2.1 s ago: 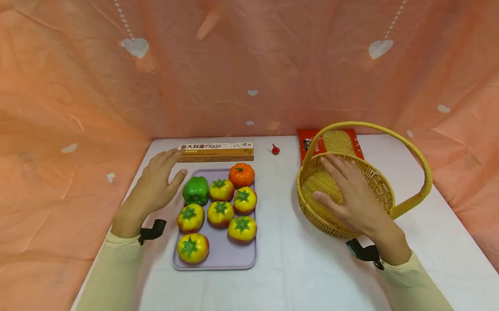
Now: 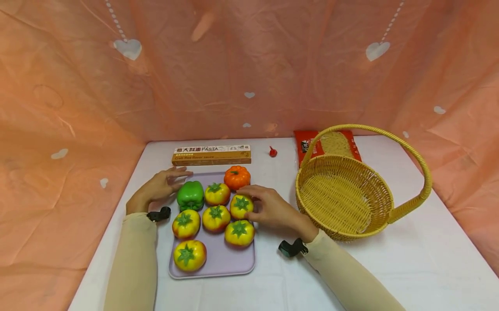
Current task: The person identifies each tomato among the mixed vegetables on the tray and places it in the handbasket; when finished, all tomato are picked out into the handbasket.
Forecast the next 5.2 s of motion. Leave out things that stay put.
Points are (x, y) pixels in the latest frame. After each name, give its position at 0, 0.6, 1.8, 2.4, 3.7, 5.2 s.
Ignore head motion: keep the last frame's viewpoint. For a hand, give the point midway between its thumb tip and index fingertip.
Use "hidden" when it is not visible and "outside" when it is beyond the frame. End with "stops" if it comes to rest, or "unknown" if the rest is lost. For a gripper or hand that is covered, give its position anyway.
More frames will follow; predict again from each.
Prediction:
yellow-red tomato: (242, 206) (240, 208) (353, 195) (319, 193) (300, 197) (300, 197)
left hand: (186, 181) (185, 181) (182, 189) stops
right hand: (238, 204) (236, 207) (354, 193) (319, 190) (292, 202) (237, 235)

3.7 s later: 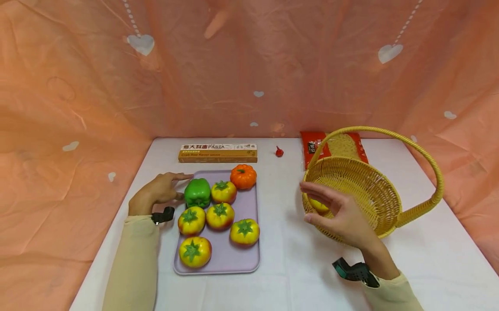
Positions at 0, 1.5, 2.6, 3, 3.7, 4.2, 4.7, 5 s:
yellow-red tomato: (245, 232) (243, 233) (332, 206) (333, 210) (326, 205) stops
right hand: (300, 202) (243, 233) (331, 207) (333, 209) (323, 207) (313, 202) (257, 207) (231, 211)

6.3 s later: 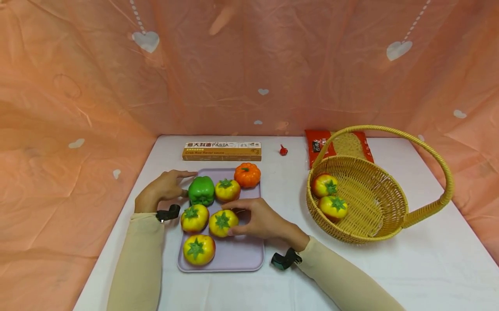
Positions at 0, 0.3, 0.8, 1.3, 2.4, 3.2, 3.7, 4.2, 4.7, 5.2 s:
yellow-red tomato: (224, 223) (237, 225) (293, 225) (349, 217) (332, 204) (337, 206) stops
right hand: (222, 222) (236, 224) (294, 222) (350, 216) (328, 205) (319, 205) (272, 221) (214, 249) (196, 252) (193, 254)

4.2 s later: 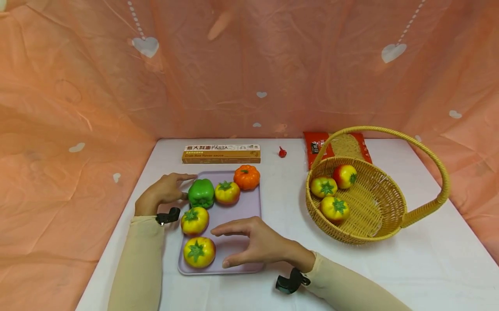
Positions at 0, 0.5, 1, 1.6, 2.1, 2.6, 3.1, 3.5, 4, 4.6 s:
yellow-red tomato: (199, 252) (198, 253) (197, 254) (257, 245) (333, 223) (349, 216) (340, 212) (340, 214) (326, 206) (334, 209)
right hand: (214, 250) (197, 254) (193, 256) (256, 243) (332, 222) (349, 214) (339, 211) (337, 214) (323, 207) (308, 200)

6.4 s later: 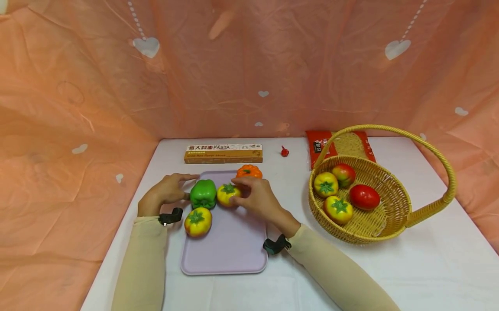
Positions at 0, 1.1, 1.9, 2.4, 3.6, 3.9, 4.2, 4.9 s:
yellow-red tomato: (228, 195) (243, 206) (344, 188) (352, 193) stops
right hand: (228, 191) (241, 205) (344, 186) (352, 189) (234, 217) (210, 218) (201, 220) (195, 228)

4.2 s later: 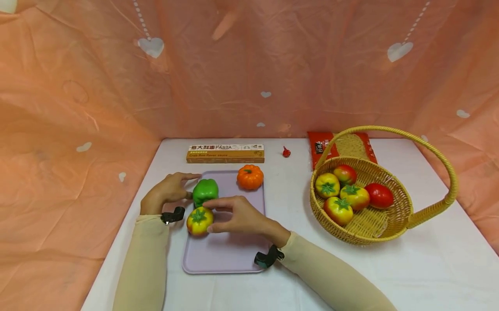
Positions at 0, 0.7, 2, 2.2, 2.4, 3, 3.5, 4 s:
yellow-red tomato: (200, 221) (198, 230) (298, 216) (337, 210) (354, 211) (366, 216) (354, 220) (353, 221)
right hand: (203, 219) (197, 227) (299, 211) (338, 206) (354, 205) (365, 212) (352, 217) (357, 200)

